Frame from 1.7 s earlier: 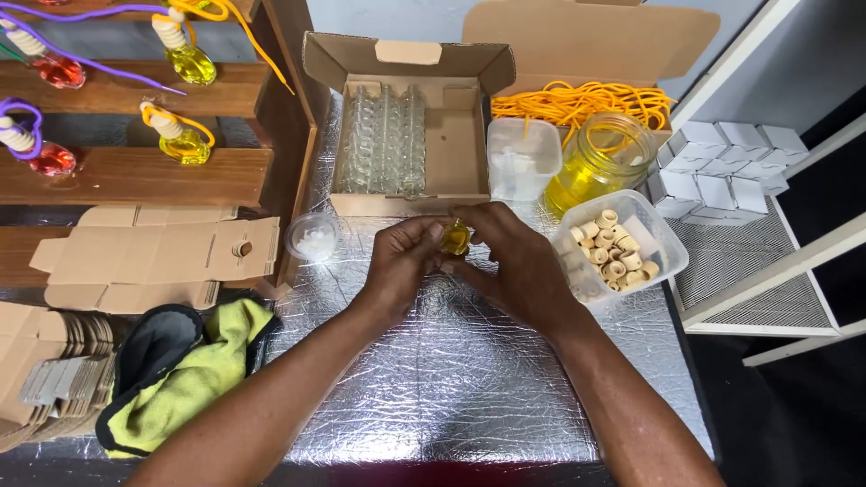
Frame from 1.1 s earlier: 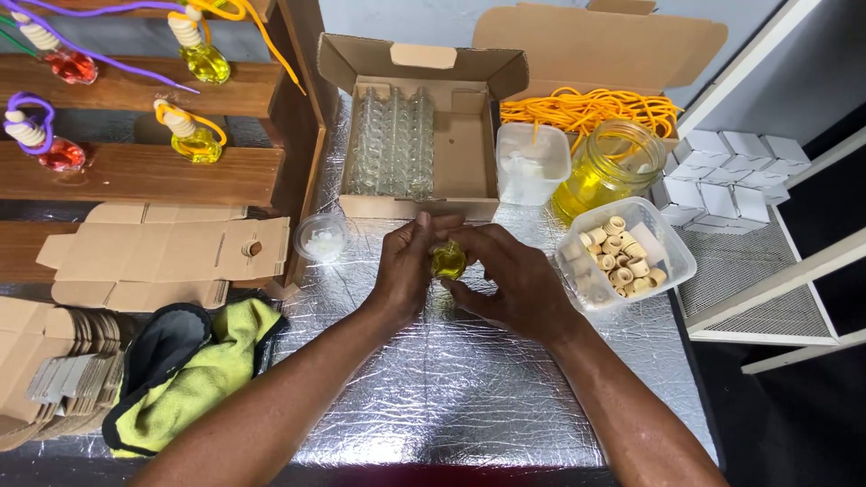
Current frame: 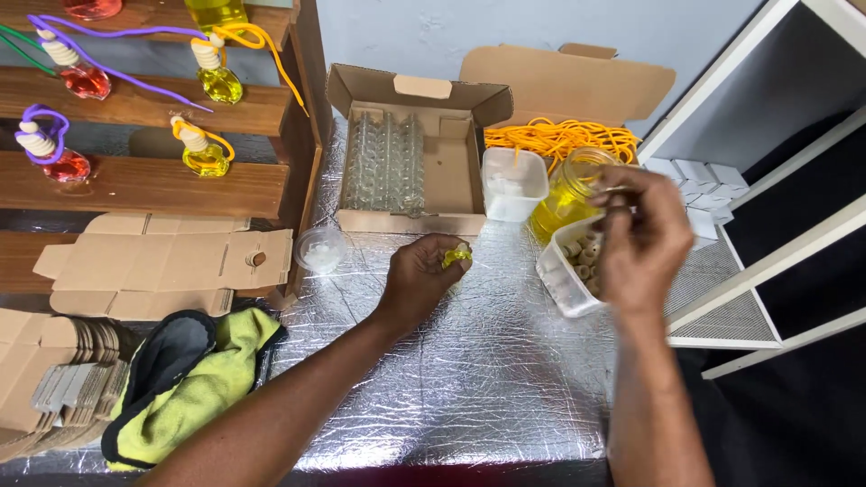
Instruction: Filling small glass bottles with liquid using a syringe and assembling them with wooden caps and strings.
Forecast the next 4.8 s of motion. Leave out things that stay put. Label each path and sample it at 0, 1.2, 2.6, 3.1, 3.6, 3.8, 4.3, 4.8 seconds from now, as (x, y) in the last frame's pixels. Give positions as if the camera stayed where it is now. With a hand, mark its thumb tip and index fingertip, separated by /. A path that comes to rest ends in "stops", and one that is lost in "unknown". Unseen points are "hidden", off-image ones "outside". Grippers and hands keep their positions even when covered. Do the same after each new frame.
small glass bottle of yellow liquid: (456, 256) (401, 245) hidden (437, 247) (447, 263) (450, 262) (412, 240) (408, 242)
small wooden cap: hidden (553, 228) (494, 240) (495, 240) (482, 255) (471, 259) (479, 249) (474, 255)
left hand: (469, 263)/(467, 246) (477, 274)/(482, 247) (398, 266)/(416, 239) (438, 255)/(444, 240) (441, 244)/(455, 241) (453, 251)/(461, 243) (405, 251)/(417, 233) (471, 260)/(466, 233)
right hand: (619, 196)/(602, 182) (555, 242)/(550, 208) (497, 247)/(499, 232) (496, 245)/(498, 234) (485, 261)/(473, 247) (476, 271)/(466, 250) (479, 259)/(471, 236) (482, 251)/(471, 243)

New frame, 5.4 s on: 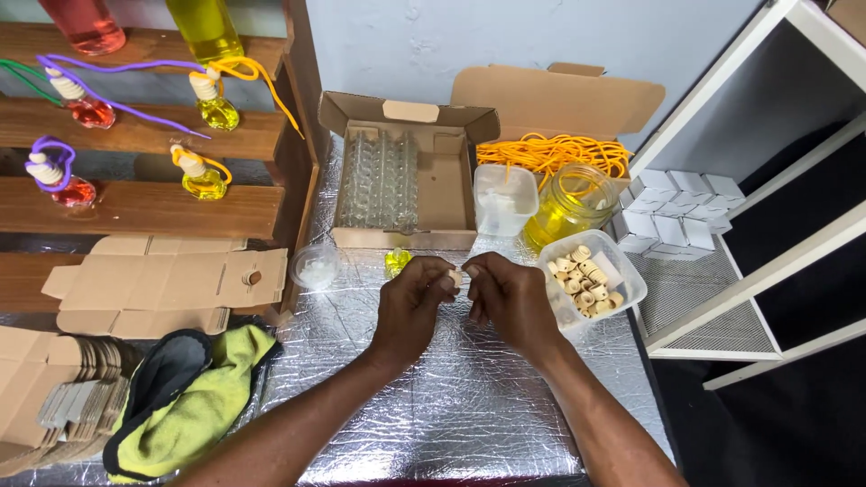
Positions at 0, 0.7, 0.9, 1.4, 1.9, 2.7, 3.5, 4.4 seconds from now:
small wooden cap: (455, 277) (476, 297) (476, 296) (475, 292) (476, 293) (457, 280) (466, 288) (471, 296)
orange string: hidden hidden hidden (548, 122) (616, 35) (499, 259) (494, 269) (506, 269)
left hand: (448, 278)/(454, 270) (474, 298)/(478, 289) (477, 294)/(481, 289) (476, 288)/(477, 299) (475, 291)/(473, 302) (453, 275)/(460, 274) (467, 289)/(476, 275) (471, 298)/(482, 284)
right hand: (470, 268)/(464, 284) (544, 173)/(540, 165) (544, 171)/(543, 169) (577, 87)/(560, 90) outside (514, 321)/(516, 298) (484, 299)/(480, 297) (489, 298)/(486, 295)

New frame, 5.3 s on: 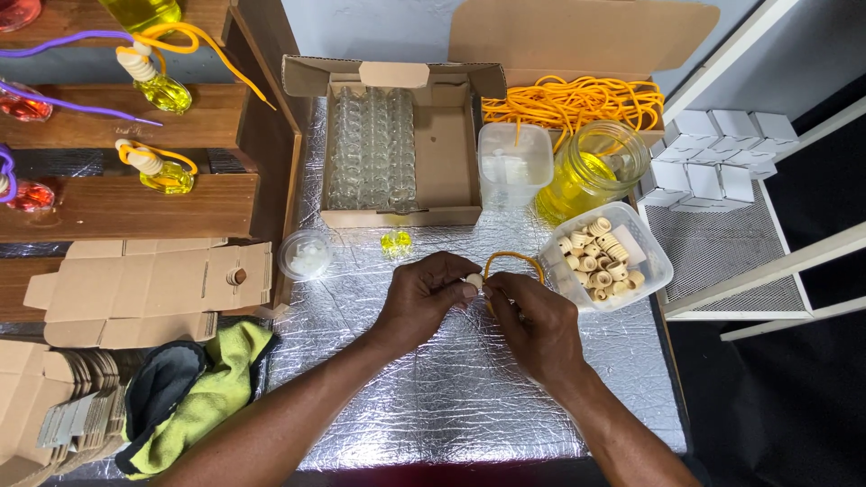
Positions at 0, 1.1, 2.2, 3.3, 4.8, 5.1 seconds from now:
orange string: (511, 254) (508, 253) (503, 249) (500, 249) stops

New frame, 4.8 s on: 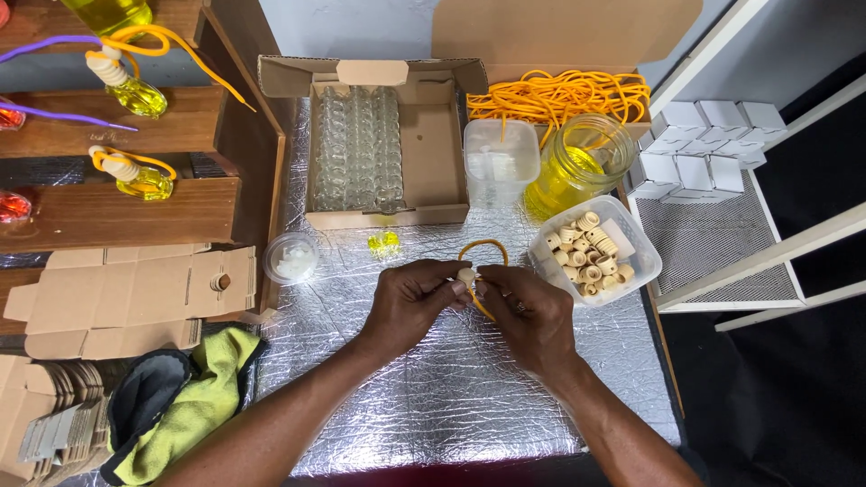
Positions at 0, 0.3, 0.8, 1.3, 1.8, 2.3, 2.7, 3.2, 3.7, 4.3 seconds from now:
small wooden cap: (465, 276) (468, 278) (466, 281) (468, 281) (467, 284) (470, 289) (492, 307) (529, 304) (590, 251) (493, 261)
orange string: (483, 243) (480, 246) (470, 252) (466, 246) (465, 246) (464, 248) (470, 287) (506, 324) (542, 253) (473, 257)
left hand: (462, 283)/(472, 263) (467, 287)/(473, 268) (469, 287)/(474, 269) (468, 292)/(473, 270) (466, 291)/(465, 278) (458, 285)/(465, 287) (434, 267)/(443, 269) (435, 267)/(439, 275) (441, 277)/(445, 285) (442, 284)/(450, 253)
right hand: (479, 285)/(478, 272) (478, 283)/(478, 281) (474, 288)/(470, 286) (479, 288)/(476, 277) (470, 290)/(469, 275) (465, 293)/(466, 283) (480, 310)/(486, 301) (527, 309)/(530, 296) (581, 246)/(595, 249) (497, 277)/(488, 261)

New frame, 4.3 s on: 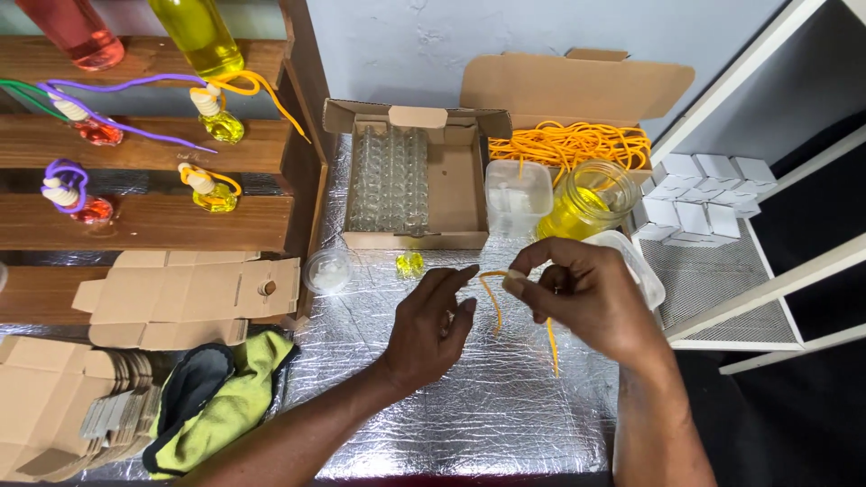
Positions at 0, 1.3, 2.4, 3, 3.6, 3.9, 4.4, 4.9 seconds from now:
small wooden cap: (516, 277) (568, 207) (556, 195) (548, 187) (491, 140) (479, 132) hidden hidden
orange string: (498, 273) (574, 220) (569, 214) (555, 207) (508, 194) (500, 192) (460, 328) (512, 320)
left hand: (467, 298)/(476, 271) (568, 214)/(571, 200) (558, 201)/(556, 186) (554, 186)/(552, 178) (496, 149)/(492, 133) (480, 137)/(479, 126) (408, 305)/(414, 310) (496, 321)/(509, 316)
right hand: (519, 291)/(512, 277) (541, 246)/(525, 256) (541, 233)/(530, 235) (531, 240)/(513, 261) (503, 269)/(497, 293) (497, 276)/(493, 298) (499, 328)/(498, 349) (506, 330)/(510, 344)

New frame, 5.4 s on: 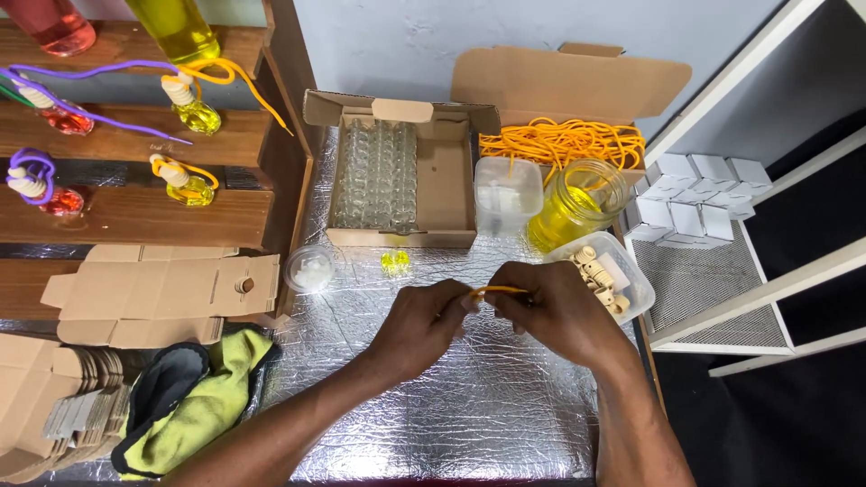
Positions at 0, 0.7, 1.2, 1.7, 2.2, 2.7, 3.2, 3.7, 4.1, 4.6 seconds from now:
orange string: (495, 289) (484, 277) (477, 273) (475, 273) (475, 275) (479, 274) (475, 272) (487, 284) (563, 279) (478, 329)
left hand: (468, 295)/(476, 308) (465, 297)/(479, 305) (459, 291)/(472, 297) (457, 290)/(471, 295) (459, 292)/(473, 297) (464, 295)/(475, 301) (462, 292)/(473, 298) (469, 302)/(481, 306) (490, 342)/(487, 362) (453, 356)/(439, 360)
right hand: (493, 304)/(484, 301) (490, 289)/(481, 284) (497, 268)/(492, 258) (501, 264)/(495, 246) (498, 263)/(492, 249) (503, 262)/(497, 256) (494, 270)/(486, 248) (516, 255)/(511, 253) (646, 215)/(639, 225) (525, 269)/(520, 278)

